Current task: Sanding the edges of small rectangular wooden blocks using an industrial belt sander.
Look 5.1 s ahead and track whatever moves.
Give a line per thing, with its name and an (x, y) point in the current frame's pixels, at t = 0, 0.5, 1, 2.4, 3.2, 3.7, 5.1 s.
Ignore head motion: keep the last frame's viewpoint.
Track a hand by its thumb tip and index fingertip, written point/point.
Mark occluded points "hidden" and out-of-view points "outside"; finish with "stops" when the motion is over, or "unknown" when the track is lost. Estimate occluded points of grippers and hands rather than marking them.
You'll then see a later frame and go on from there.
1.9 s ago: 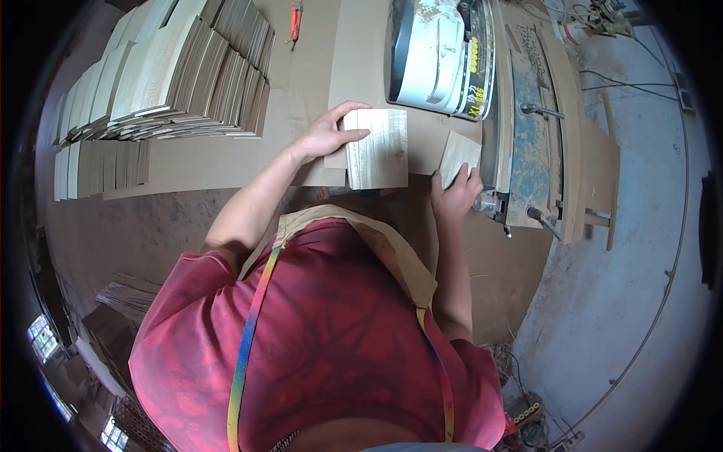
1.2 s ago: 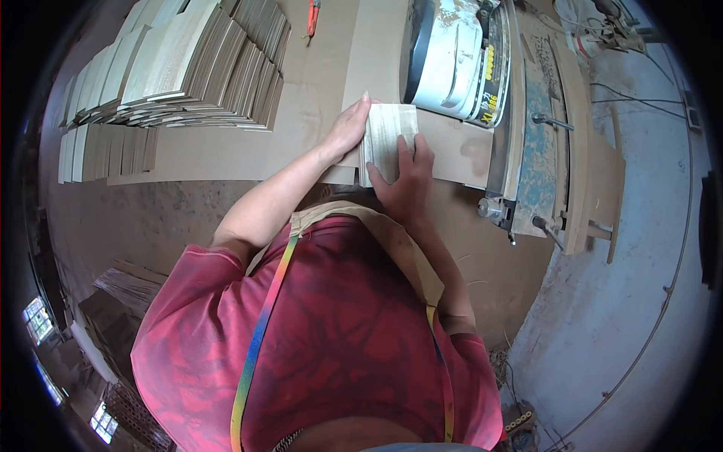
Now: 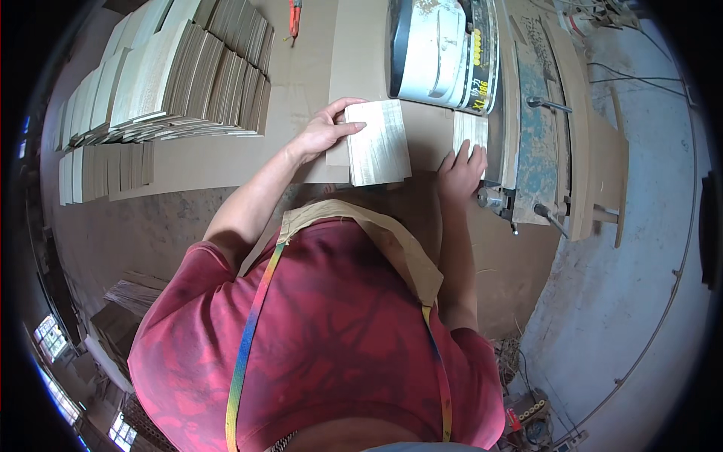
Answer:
stack of thin wooden boards: (377, 142) (404, 143) (384, 145) (368, 137) (365, 136) (361, 141) (365, 143)
thin wooden board: hidden (429, 136) (457, 134) hidden hidden hidden hidden
left hand: (361, 130)/(366, 108) (403, 121)/(395, 106) (373, 133)/(378, 113) (365, 118)/(364, 102) (362, 116)/(360, 99) (349, 121)/(355, 108) (357, 124)/(360, 108)
right hand: (453, 152)/(465, 140) (409, 160)/(435, 140) (438, 144)/(456, 136) (385, 145)/(407, 129) (386, 136)/(407, 119) (426, 147)/(446, 136) (397, 164)/(422, 148)

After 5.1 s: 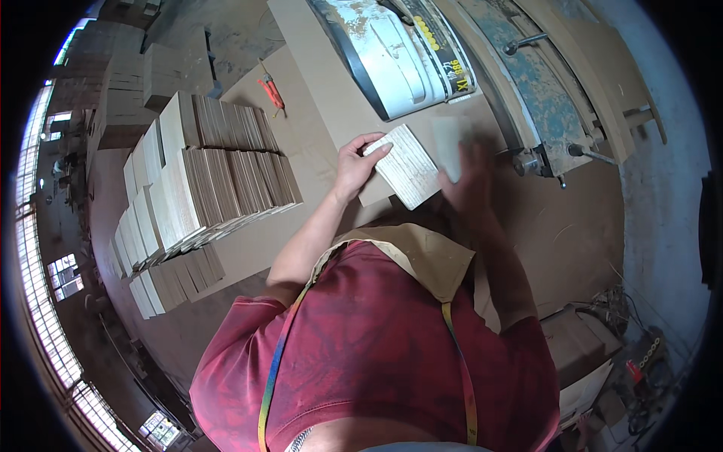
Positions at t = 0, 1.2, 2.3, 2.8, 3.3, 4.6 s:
thin wooden board: hidden hidden (474, 131) (467, 103) hidden hidden
left hand: (387, 152)/(382, 136) (384, 148)/(380, 135) (383, 149)/(380, 137) (390, 142)/(386, 131) (363, 125)/(384, 130) (381, 151)/(379, 138)
right hand: (441, 170)/(455, 145) (465, 134)/(473, 117) (459, 155)/(470, 137) (418, 155)/(427, 131) (402, 175)/(410, 151) (462, 148)/(472, 132)

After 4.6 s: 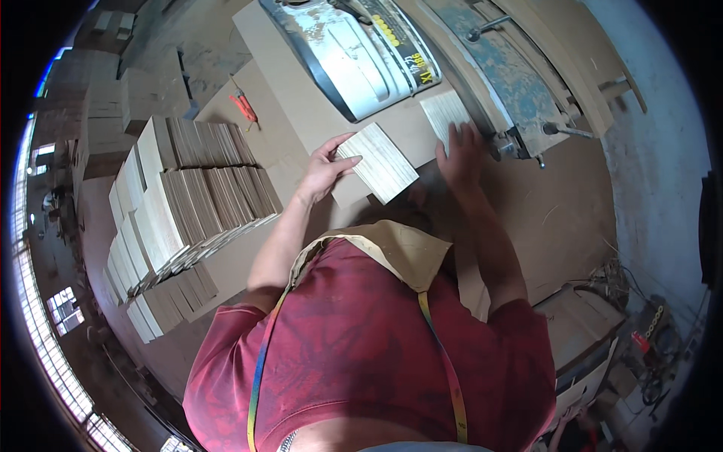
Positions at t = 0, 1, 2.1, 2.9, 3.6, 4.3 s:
stack of thin wooden boards: (378, 163) (384, 164) (393, 157) stops
left hand: (360, 155)/(357, 142) (365, 153)/(361, 140) (379, 140)/(369, 138) (377, 147)/(371, 136) (373, 145)/(369, 137) (373, 150)/(372, 138)
right hand: (441, 142)/(450, 126) (441, 127)/(445, 111) (407, 156)/(413, 133) (412, 135)/(419, 112) (434, 111)/(438, 96) (445, 126)/(448, 109)

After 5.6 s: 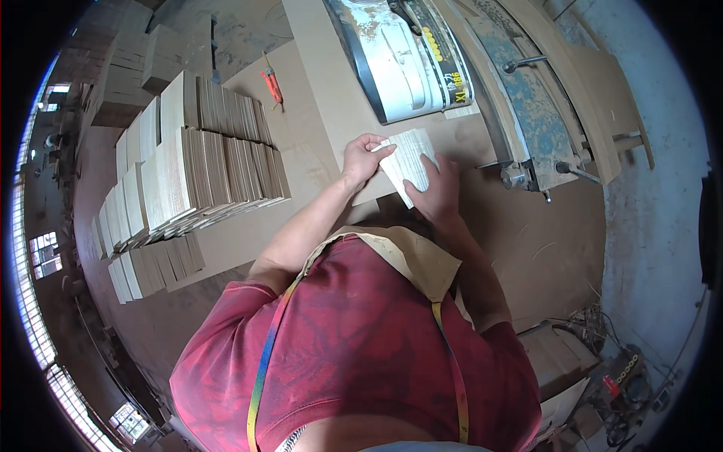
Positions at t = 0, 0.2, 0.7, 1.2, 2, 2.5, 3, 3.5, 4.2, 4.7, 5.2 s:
stack of thin wooden boards: (171, 176) (171, 176) (171, 176) (171, 176) (171, 176) (171, 176) (171, 176) (232, 157) (252, 159) (366, 162) (410, 149)
thin wooden board: hidden (457, 151) (461, 115) hidden hidden hidden hidden hidden hidden hidden hidden
thin wooden board: hidden hidden hidden hidden (457, 152) (492, 128) hidden hidden hidden hidden hidden
left hand: (387, 151)/(383, 144) (376, 150)/(372, 144) (383, 151)/(377, 150) (379, 154)/(378, 152) (425, 159)/(426, 155) (401, 183)/(403, 176) (287, 193)/(298, 177) (265, 163)/(286, 149) (276, 183)/(290, 171) (362, 140)/(357, 123) (404, 130)/(379, 123)
right hand: (410, 182)/(423, 161) (446, 175)/(458, 156) (414, 162)/(424, 141) (455, 150)/(460, 135) (448, 178)/(458, 156) (482, 140)/(486, 131) (312, 79)/(308, 71) (286, 97)/(301, 94) (295, 114)/(301, 104) (397, 124)/(384, 110) (416, 163)/(436, 131)

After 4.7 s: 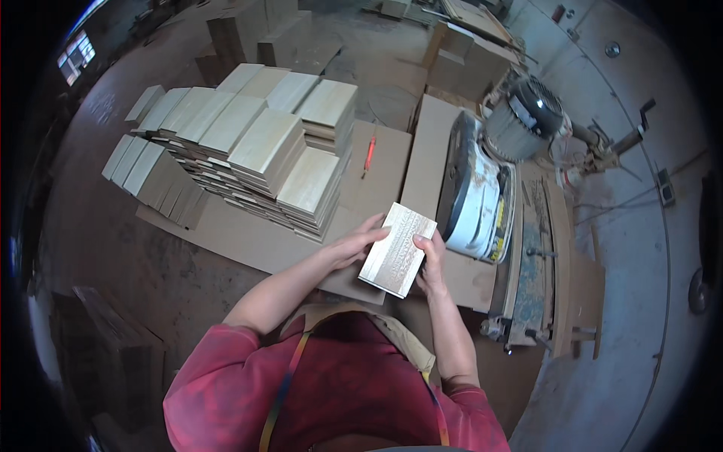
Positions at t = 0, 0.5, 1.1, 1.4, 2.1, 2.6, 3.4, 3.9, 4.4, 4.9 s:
stack of thin wooden boards: (398, 250) (422, 261) (415, 264) (401, 261) (418, 264) (404, 263) (404, 263) (405, 260) (409, 264) (419, 269)
thin wooden board: hidden hidden hidden hidden hidden hidden (444, 271) (467, 265) hidden hidden
thin wooden board: hidden hidden hidden hidden hidden hidden hidden hidden (458, 285) (472, 270)
left hand: (385, 232)/(386, 218) (418, 248)/(398, 229) (409, 241)/(397, 235) (396, 238)/(388, 231) (407, 229)/(402, 232) (399, 235)/(398, 232) (408, 234)/(397, 230) (402, 234)/(400, 231) (405, 239)/(405, 231) (414, 248)/(409, 239)
right hand: (420, 239)/(414, 223) (411, 278)/(440, 263) (443, 297)/(463, 288) (445, 291)/(461, 285) (400, 279)/(433, 260) (437, 297)/(461, 288) (415, 290)/(445, 275) (447, 268)/(463, 261) (436, 296)/(458, 285) (455, 270)/(466, 264)

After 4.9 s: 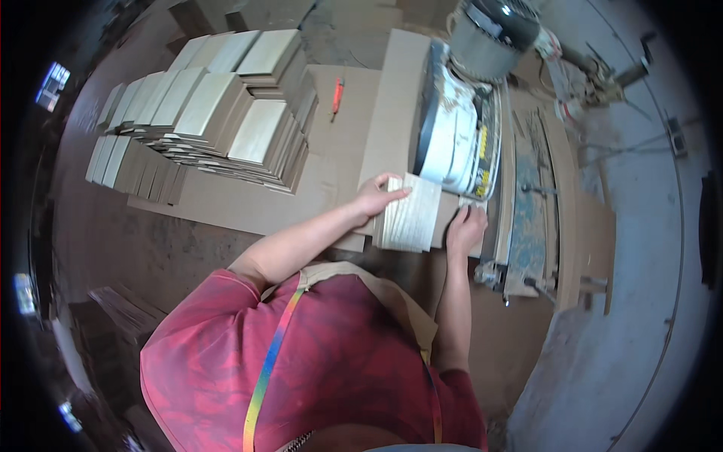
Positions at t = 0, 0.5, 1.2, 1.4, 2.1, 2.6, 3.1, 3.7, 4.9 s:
stack of thin wooden boards: (410, 214) (399, 214) (388, 207) (390, 207) stops
thin wooden board: hidden hidden (458, 233) (463, 213) hidden hidden hidden hidden hidden
thin wooden board: hidden hidden hidden hidden (462, 227) (470, 201) hidden hidden hidden
left hand: (404, 192)/(400, 182) (403, 183)/(396, 184) (380, 180)/(382, 179) (386, 185)/(384, 179) (384, 188)/(388, 179) (393, 186)/(388, 175) (388, 187)/(390, 179) (387, 188)/(389, 180) (376, 164)/(391, 179)
right hand: (453, 211)/(466, 204) (416, 246)/(441, 226) (437, 248)/(457, 235) (445, 225)/(461, 215) (444, 242)/(464, 230) (403, 211)/(429, 196) (447, 231)/(465, 221) (432, 247)/(456, 234) (386, 230)/(402, 210)

